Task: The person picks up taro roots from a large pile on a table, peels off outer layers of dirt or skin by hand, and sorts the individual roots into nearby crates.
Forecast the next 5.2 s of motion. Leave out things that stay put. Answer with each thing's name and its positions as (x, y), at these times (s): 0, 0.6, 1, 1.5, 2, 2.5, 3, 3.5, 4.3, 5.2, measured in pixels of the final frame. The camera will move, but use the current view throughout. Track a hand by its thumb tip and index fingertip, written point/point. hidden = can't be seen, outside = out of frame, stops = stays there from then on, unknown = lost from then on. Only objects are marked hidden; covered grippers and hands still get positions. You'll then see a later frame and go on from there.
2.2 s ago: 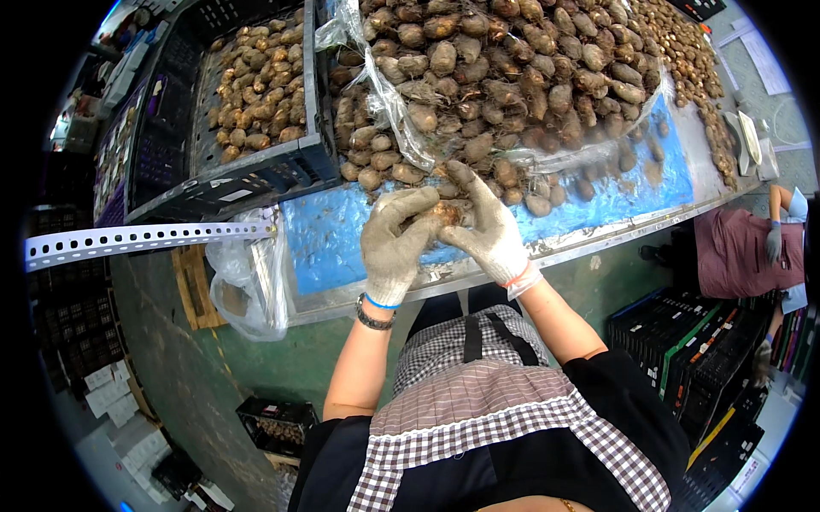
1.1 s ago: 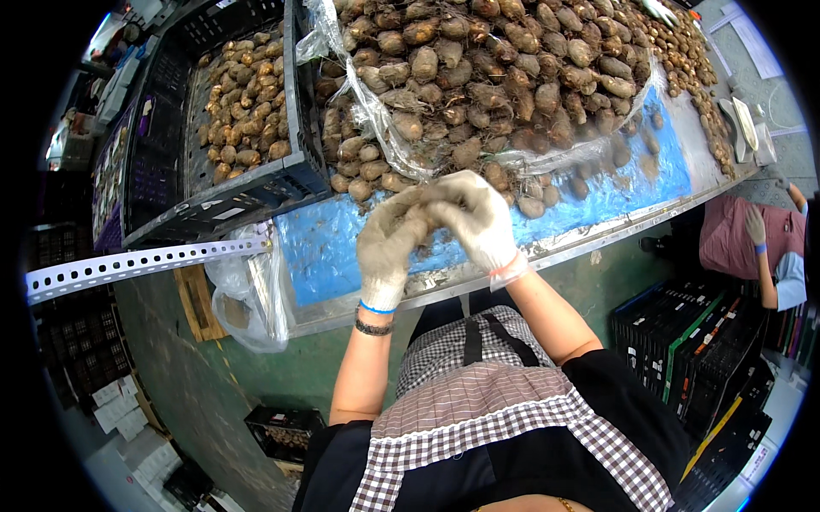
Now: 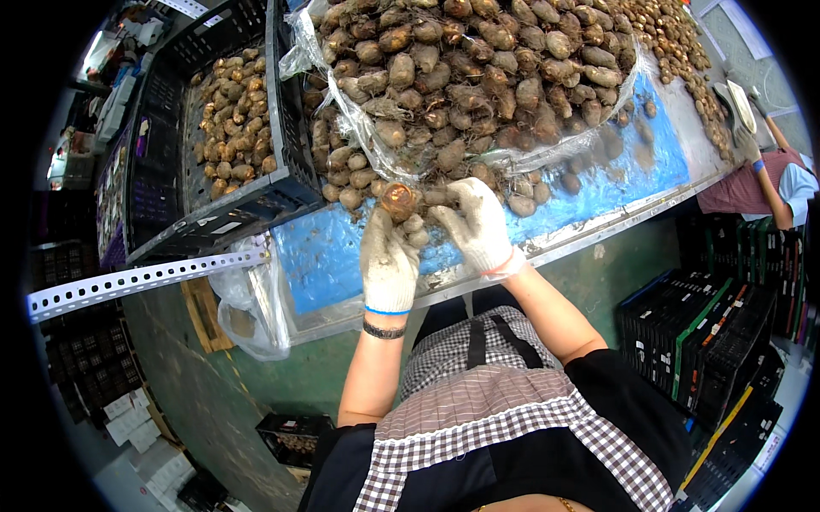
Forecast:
brown taro root: (400, 201) (422, 205) (429, 212) (446, 208) hidden hidden hidden hidden hidden hidden
round brown taro root: (570, 183) (570, 183) (570, 183) (570, 183) (570, 183) (539, 192) (448, 225) (421, 229) (404, 205) (425, 214)
left hand: (372, 214)/(393, 196) (436, 211)/(403, 186) (400, 197)/(408, 191) (429, 210)/(426, 196) (399, 222)/(384, 204) (474, 230)/(465, 203) (436, 220)/(443, 213) (420, 230)/(415, 212) (395, 218)/(398, 200) (430, 212)/(417, 194)
right hand: (432, 213)/(434, 197) (432, 219)/(432, 164) (430, 228)/(432, 175) (445, 228)/(452, 170) (655, 167)/(644, 155) (543, 200)/(544, 186) (461, 202)/(459, 198) (435, 223)/(435, 209) (425, 246)/(425, 232) (432, 229)/(438, 171)

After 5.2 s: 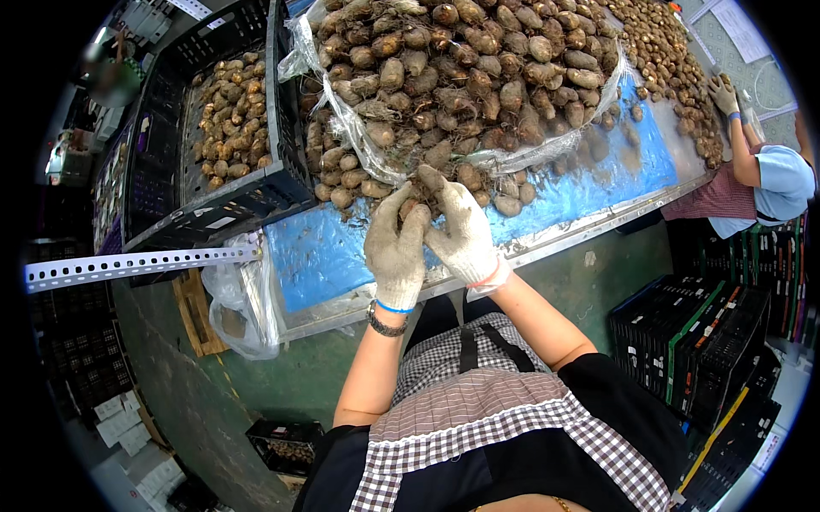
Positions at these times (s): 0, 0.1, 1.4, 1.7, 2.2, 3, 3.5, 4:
left hand: (417, 209)/(405, 193) (412, 208)/(404, 193) (389, 207)/(381, 194) (393, 212)/(389, 202) (395, 218)/(389, 209) (389, 211)/(386, 197) (416, 224)/(407, 207) (388, 223)/(381, 207)
right hand: (419, 225)/(424, 169) (418, 230)/(425, 172) (413, 232)/(429, 169) (409, 239)/(426, 174) (409, 245)/(423, 178) (414, 245)/(425, 179) (417, 232)/(418, 174) (403, 238)/(414, 176)

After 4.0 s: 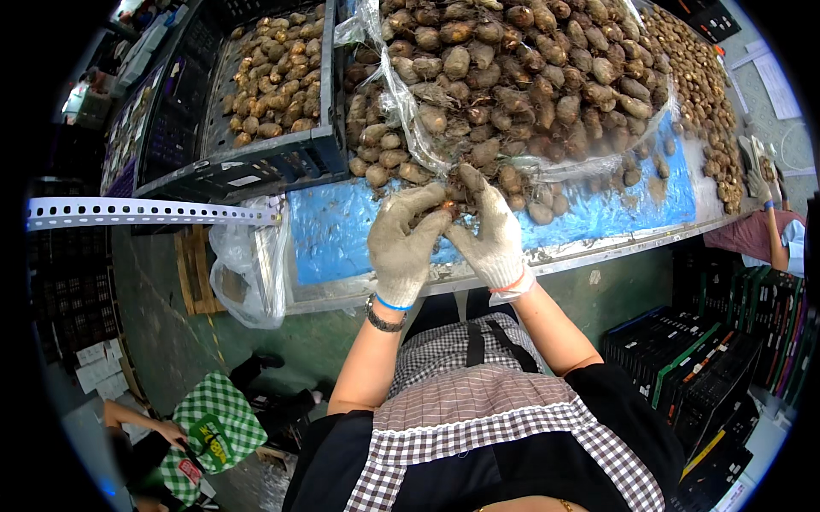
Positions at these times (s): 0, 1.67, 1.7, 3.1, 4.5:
small taro root with pale tip: (560, 204) (485, 207) (481, 209) (442, 211) (449, 209)
left hand: (430, 210)/(424, 193) (491, 223)/(474, 186) (488, 223)/(468, 186) (447, 227)/(425, 190) (454, 228)/(437, 191)
right hand: (442, 228)/(465, 168) (504, 221)/(496, 193) (502, 221)/(492, 194) (469, 183)/(469, 179) (465, 211)/(456, 192)

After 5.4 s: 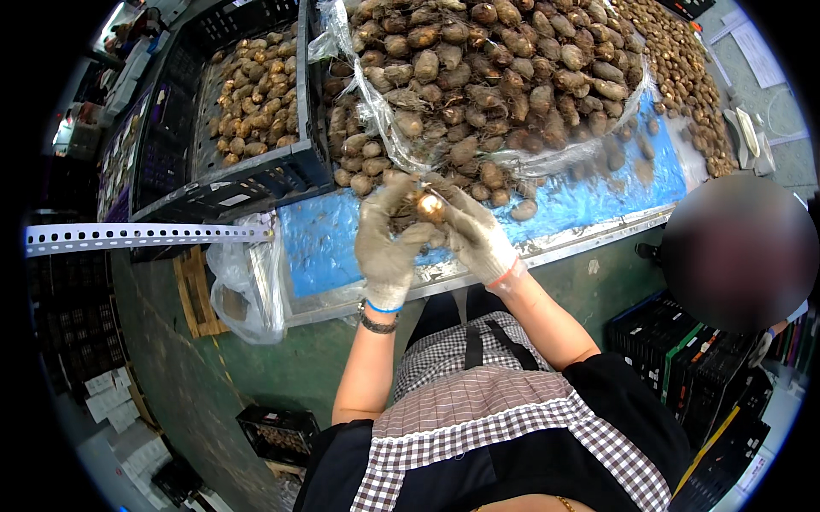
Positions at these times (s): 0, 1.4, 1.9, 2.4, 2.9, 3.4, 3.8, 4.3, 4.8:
small taro root with pale tip: (429, 206) (437, 210) (440, 202) (441, 208) (437, 205) (438, 207) (437, 216) (444, 210) (457, 207)
left hand: (422, 217)/(409, 193) (425, 203)/(415, 194) (430, 213)/(420, 192) (430, 218)/(421, 197) (426, 207)/(423, 191) (422, 203)/(419, 191) (425, 197)/(425, 188) (435, 215)/(428, 190) (378, 192)/(382, 189)
right hand: (447, 208)/(428, 184) (441, 216)/(431, 195) (441, 213)/(441, 172) (438, 221)/(446, 170) (440, 220)/(453, 163) (439, 224)/(454, 163) (438, 234)/(454, 175) (445, 229)/(461, 172) (455, 227)/(474, 162)

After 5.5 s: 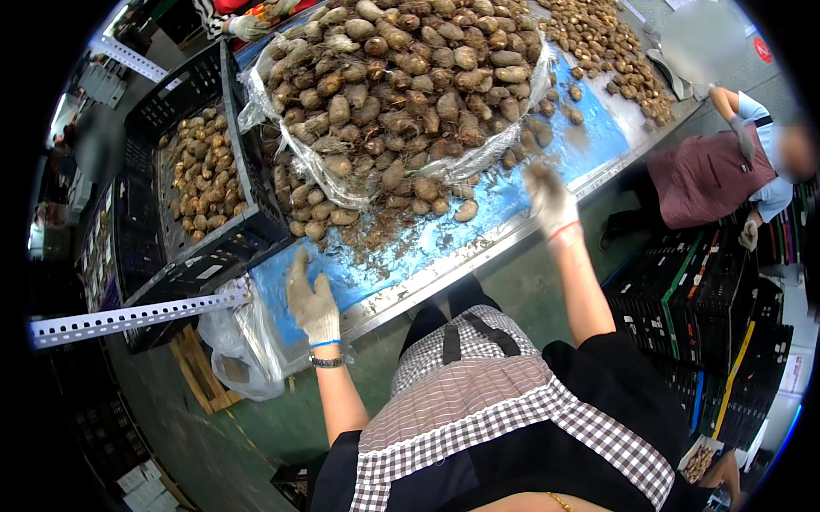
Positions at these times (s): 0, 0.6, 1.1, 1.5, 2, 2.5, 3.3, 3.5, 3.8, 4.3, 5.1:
oval taro root: (466, 211) hidden hidden hidden hidden hidden (369, 224) (362, 221) (362, 224) (356, 214) (346, 220)
left hand: (318, 276)/(306, 255) (328, 237)/(303, 220) (474, 198)/(464, 174) (460, 197)/(450, 176) (423, 202)/(413, 187) (373, 216)/(371, 209) (336, 214)/(364, 223) (330, 212)/(368, 221) (327, 220)/(361, 216) (332, 227)/(339, 205) (341, 236)/(340, 217)
right hand: (542, 179)/(529, 169) (444, 205)/(451, 199) (441, 198)/(444, 194) (396, 196)/(396, 203) (366, 216)/(365, 219) (386, 224)/(385, 206) (373, 239)/(370, 204) (366, 228)/(362, 208) (367, 212)/(365, 208) (373, 212)/(382, 209) (362, 226)/(359, 201)

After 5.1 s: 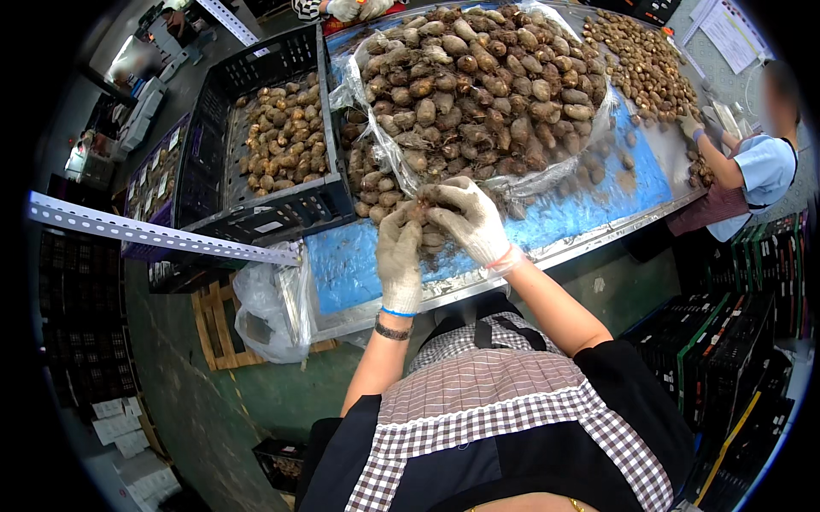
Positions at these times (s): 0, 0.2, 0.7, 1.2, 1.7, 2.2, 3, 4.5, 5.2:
oval taro root: (418, 209) (413, 206) (415, 208) (405, 209) (410, 208) (463, 211) (496, 217) hidden hidden
hairy brown taro root: hidden hidden hidden hidden hidden hidden hidden (514, 222) (460, 219)
left hand: (412, 221)/(412, 205) (401, 216)/(403, 201) (409, 218)/(415, 206) (385, 223)/(408, 215) (396, 228)/(414, 218) (425, 218)/(424, 225) (465, 205)/(468, 205) (462, 235)/(453, 216) (441, 210)/(441, 196)
right hand: (432, 216)/(434, 194) (423, 233)/(427, 220) (414, 200)/(418, 181) (423, 205)/(419, 173) (433, 204)/(434, 177) (470, 212)/(473, 189) (500, 224)/(503, 193) (523, 223)/(509, 236) (471, 229)/(458, 229)

